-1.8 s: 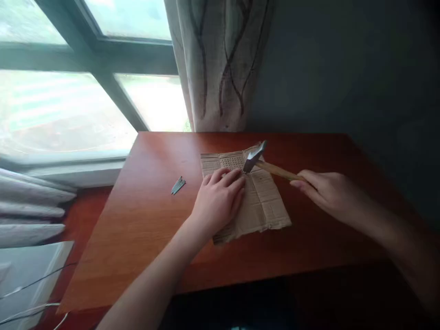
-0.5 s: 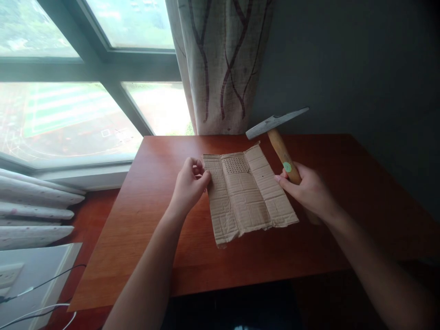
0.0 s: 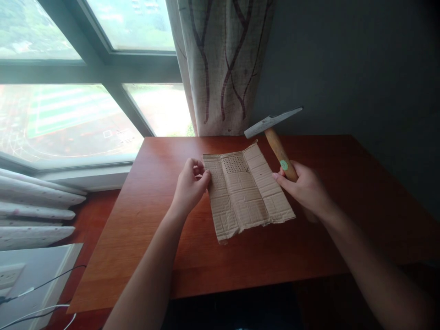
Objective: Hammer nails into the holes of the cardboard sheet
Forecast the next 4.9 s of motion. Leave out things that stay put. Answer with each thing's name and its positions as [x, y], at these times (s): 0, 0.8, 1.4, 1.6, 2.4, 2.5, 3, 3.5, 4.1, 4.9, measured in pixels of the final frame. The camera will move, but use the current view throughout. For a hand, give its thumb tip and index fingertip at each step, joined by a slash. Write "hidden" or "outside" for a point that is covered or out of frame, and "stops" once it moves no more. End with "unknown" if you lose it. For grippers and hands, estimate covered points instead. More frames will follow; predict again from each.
hammer with wooden handle: [279, 151] [285, 151] [295, 145] [304, 141] [325, 137] [328, 139] [328, 144] [331, 147] [328, 148] [327, 147]
left hand: [211, 173]/[201, 171] [223, 171]/[227, 164] [239, 186]/[244, 179] [240, 187]/[244, 181] [241, 189]/[240, 185] [242, 189]/[240, 183] [233, 182]/[236, 172] [178, 188]/[178, 191] [180, 184]/[179, 187] [179, 185]/[176, 188]
right hand: [273, 175]/[283, 179] [281, 168]/[284, 180] [288, 161]/[292, 173] [290, 156]/[295, 167] [297, 152]/[296, 171] [298, 154]/[296, 172] [298, 159]/[295, 176] stops

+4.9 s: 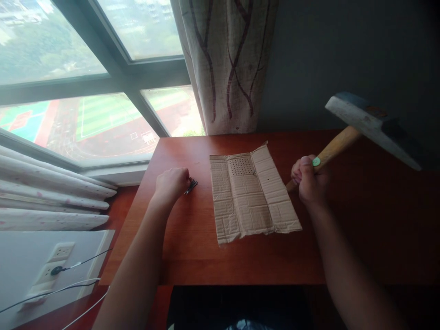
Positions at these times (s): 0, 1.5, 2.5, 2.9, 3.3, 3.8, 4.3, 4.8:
hammer with wooden handle: [340, 143] [334, 143] [334, 144] [329, 144] [296, 145] [296, 156] [289, 161] [288, 162]
left hand: [189, 181]/[186, 185] [248, 168]/[249, 168] [246, 170]/[248, 169] [247, 171]/[248, 171] stops
right hand: [304, 157]/[304, 176] [302, 157]/[302, 176] [302, 157]/[301, 177] [300, 159]/[298, 177] [298, 167]/[305, 178] [310, 171]/[338, 184] [305, 175]/[333, 187] [301, 176]/[327, 189]

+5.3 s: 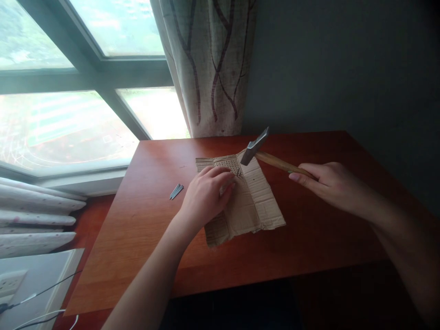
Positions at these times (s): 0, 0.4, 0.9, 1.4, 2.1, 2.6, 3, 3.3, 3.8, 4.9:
hammer with wooden handle: [276, 162] [275, 165] [272, 165] [269, 168] [264, 170] [294, 153] [317, 139] [314, 139] [321, 142] [325, 148]
left hand: [231, 183]/[236, 178] [233, 195]/[236, 186] [232, 193]/[236, 186] [232, 193]/[236, 187] [232, 193]/[236, 186] [231, 193]/[236, 186] [197, 170]/[203, 168] [176, 169]/[181, 166] [174, 189]/[175, 192] [177, 187]/[175, 192]
right hand: [288, 176]/[312, 188] [286, 177]/[311, 190] [285, 179]/[311, 191] [281, 181]/[307, 192] [277, 182]/[301, 192] unknown

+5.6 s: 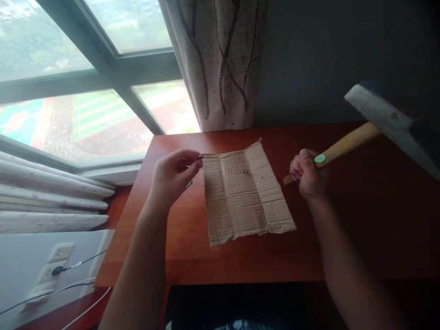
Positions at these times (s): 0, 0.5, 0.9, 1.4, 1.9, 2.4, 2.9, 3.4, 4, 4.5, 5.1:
hammer with wooden handle: [351, 141] [352, 141] [348, 142] [350, 142] [344, 145] [330, 141] [285, 154] [276, 159] [278, 161] [277, 158] [279, 161]
small metal nail: [200, 159] [237, 162] [238, 165] [239, 166] [240, 168] stops
left hand: [202, 164]/[201, 160] [237, 164]/[236, 162] [238, 166]/[237, 165] [238, 167]/[238, 167] [238, 169]/[240, 169] [237, 171]/[240, 170] stops
right hand: [305, 150]/[305, 173] [302, 150]/[301, 172] [299, 151]/[300, 173] [301, 151]/[302, 173] [298, 152]/[299, 174] [294, 153]/[298, 171] [298, 172]/[326, 187] [292, 175]/[324, 190] [292, 178]/[326, 194] [293, 176]/[325, 191] [294, 180]/[326, 196]

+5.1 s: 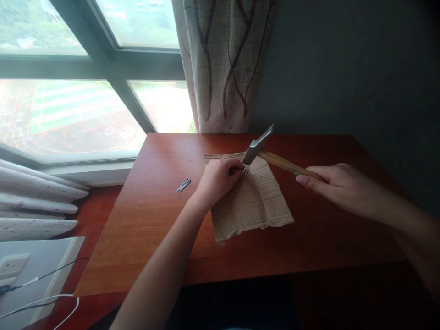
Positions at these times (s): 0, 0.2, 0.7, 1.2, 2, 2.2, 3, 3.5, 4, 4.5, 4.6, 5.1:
hammer with wooden handle: [280, 162] [282, 163] [279, 165] [276, 164] [274, 166] [272, 167] [303, 145] [325, 139] [332, 143] [337, 146] stops
left hand: [239, 172]/[243, 172] [237, 175]/[242, 175] [238, 187]/[244, 183] [238, 186]/[244, 182] [239, 186]/[245, 181] [238, 187]/[244, 182] [239, 186]/[244, 181] [223, 175]/[233, 170] [181, 174]/[183, 173] [184, 183]/[184, 185] stops
right hand: [294, 178]/[318, 193] [296, 178]/[318, 193] [292, 179]/[315, 193] [288, 179]/[312, 193] [287, 179]/[308, 193] [285, 179]/[308, 194] [291, 163]/[306, 178] [299, 147]/[296, 168] [298, 150]/[299, 170] stops

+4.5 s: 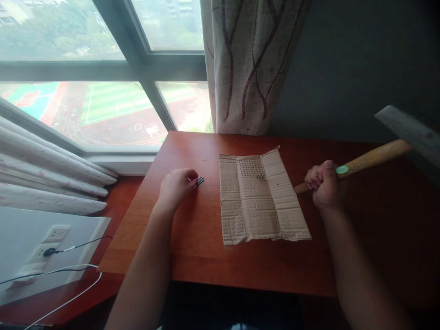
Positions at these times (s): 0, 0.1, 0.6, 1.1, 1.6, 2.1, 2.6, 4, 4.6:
left hand: [198, 180]/[197, 182] [198, 180]/[199, 181] [200, 178]/[198, 179] [197, 178]/[197, 179] [197, 178]/[197, 180] [198, 178]/[197, 180] [194, 180]/[193, 184] [253, 170]/[253, 169] [251, 172]/[254, 172]

